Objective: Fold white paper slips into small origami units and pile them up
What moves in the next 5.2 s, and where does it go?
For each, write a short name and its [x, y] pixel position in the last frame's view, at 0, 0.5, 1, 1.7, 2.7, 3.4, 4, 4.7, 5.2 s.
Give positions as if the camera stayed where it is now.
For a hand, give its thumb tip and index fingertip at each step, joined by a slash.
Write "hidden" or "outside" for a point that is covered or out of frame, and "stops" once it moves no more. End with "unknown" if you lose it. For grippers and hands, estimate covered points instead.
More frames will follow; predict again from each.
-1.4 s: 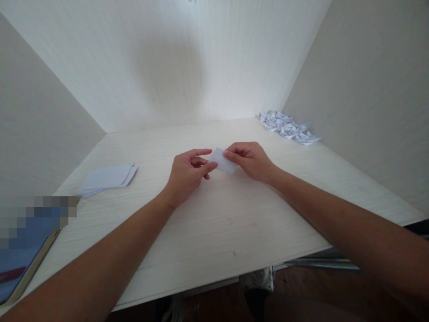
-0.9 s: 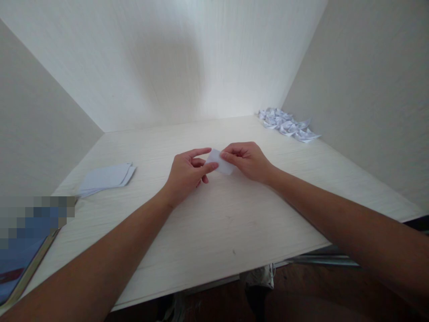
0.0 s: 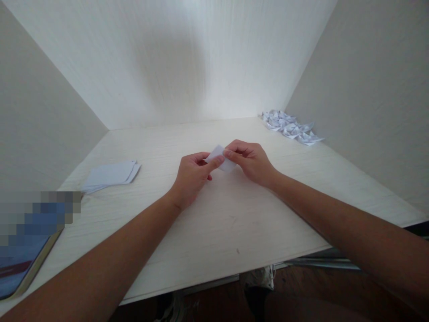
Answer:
folded white paper slip: [220, 157] [243, 136] [219, 164] [250, 132] [226, 155] [232, 144] [223, 153] [226, 150] [230, 151]
left hand: [228, 155]/[223, 159] [228, 163]/[223, 170] [231, 167]/[227, 170] [232, 169]/[229, 170] [230, 160]/[227, 167] [235, 162]/[233, 164] [238, 166]/[235, 172] [236, 169]/[226, 163] [233, 171]/[217, 152]
right hand: [224, 152]/[225, 159] [242, 132]/[243, 141] [220, 159]/[224, 166] [247, 126]/[249, 137] [228, 145]/[229, 154] [238, 134]/[238, 143] [229, 144]/[229, 153] stops

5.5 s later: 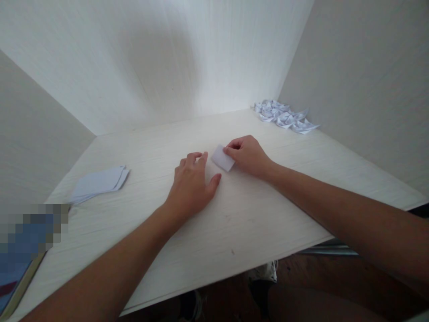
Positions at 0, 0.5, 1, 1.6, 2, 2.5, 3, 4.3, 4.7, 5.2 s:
folded white paper slip: [223, 158] [223, 164] [224, 169] [224, 168] [225, 165] [226, 164] [227, 166] [229, 169] [229, 170] [226, 163]
left hand: [217, 173]/[207, 153] [222, 177]/[214, 164] [230, 182]/[219, 171] [242, 197]/[236, 182] [236, 196]/[238, 191] [225, 184]/[232, 171] [222, 182]/[230, 161] [217, 185]/[229, 171] [217, 183]/[227, 169] [212, 165]/[216, 151]
right hand: [225, 149]/[225, 156] [228, 156]/[213, 150] [225, 163]/[217, 160] [226, 163]/[213, 159] [225, 164]/[211, 158] [221, 168]/[215, 142] [221, 168]/[217, 143] [233, 195]/[231, 182] [229, 194]/[231, 180] [226, 198]/[229, 178]

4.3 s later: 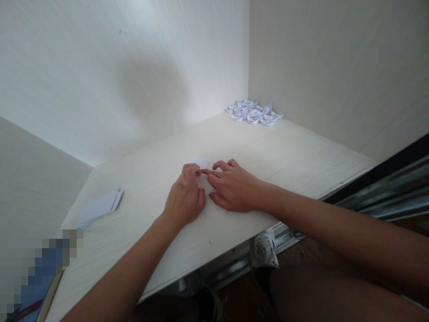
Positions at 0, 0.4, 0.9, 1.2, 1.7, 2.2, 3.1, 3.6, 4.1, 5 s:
folded white paper slip: [203, 172] [204, 173] [202, 167] [201, 166] [201, 168] [203, 173] [207, 166] [207, 164] [207, 159] [212, 155]
left hand: [196, 188]/[202, 174] [196, 186]/[201, 172] [191, 171]/[192, 159] [195, 167]/[192, 154] [200, 171]/[193, 158] [202, 178]/[194, 168] [211, 173]/[204, 165] [207, 165]/[201, 158] [205, 166]/[200, 155] [210, 164]/[202, 152]
right hand: [210, 193]/[209, 182] [206, 194]/[209, 181] [204, 198]/[207, 180] [206, 198]/[207, 181] [209, 203]/[211, 194] [217, 172]/[217, 172] [222, 169]/[210, 166] [218, 168]/[213, 170] [217, 164]/[214, 166] [216, 158]/[222, 163]

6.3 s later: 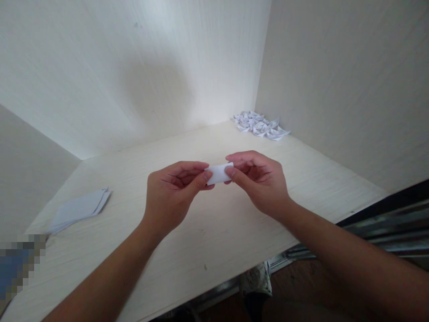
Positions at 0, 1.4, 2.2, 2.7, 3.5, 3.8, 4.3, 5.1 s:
folded white paper slip: [220, 174] [219, 175] [218, 177] [218, 185] [219, 194] [219, 195] [219, 188] [220, 184]
left hand: [214, 172]/[209, 168] [212, 174]/[209, 166] [209, 173]/[208, 169] [212, 180]/[215, 180] [214, 188]/[220, 190] [215, 191]/[220, 185] [215, 189]/[217, 184] [215, 183]/[212, 176]
right hand: [224, 171]/[227, 161] [224, 171]/[226, 166] [223, 177]/[225, 169] [218, 181]/[220, 181] [216, 191]/[220, 196] [215, 195]/[221, 198] [215, 189]/[223, 192] [221, 187]/[223, 188]

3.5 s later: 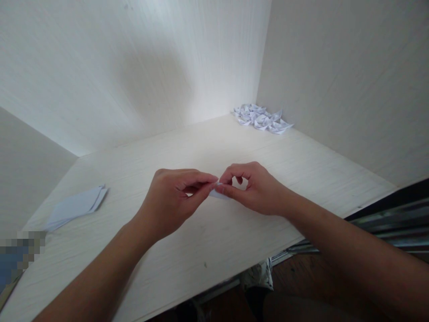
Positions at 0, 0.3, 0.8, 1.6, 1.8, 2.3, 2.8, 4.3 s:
folded white paper slip: [219, 190] [219, 191] [218, 183] [219, 179] [219, 181] [221, 187] [220, 193] [223, 186]
left hand: [213, 184]/[219, 185] [214, 187]/[220, 180] [214, 185]/[216, 179] [214, 178]/[211, 171] [214, 178]/[212, 171] [215, 180]/[216, 176] [213, 186]/[217, 178] [219, 188]/[219, 180]
right hand: [216, 187]/[219, 192] [214, 191]/[221, 194] [215, 184]/[223, 188] [220, 183]/[223, 184] [218, 183]/[223, 184] [219, 182]/[220, 183] [219, 185]/[219, 190] [220, 175]/[226, 179]

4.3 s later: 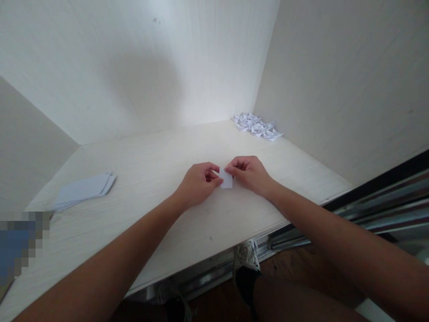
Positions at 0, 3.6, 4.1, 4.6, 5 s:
folded white paper slip: [225, 178] [223, 200] [223, 197] [224, 196] [225, 194]
right hand: [224, 168]/[228, 172] [222, 189]/[230, 194] [221, 185]/[230, 191] [225, 184]/[229, 191] [228, 184]/[229, 190]

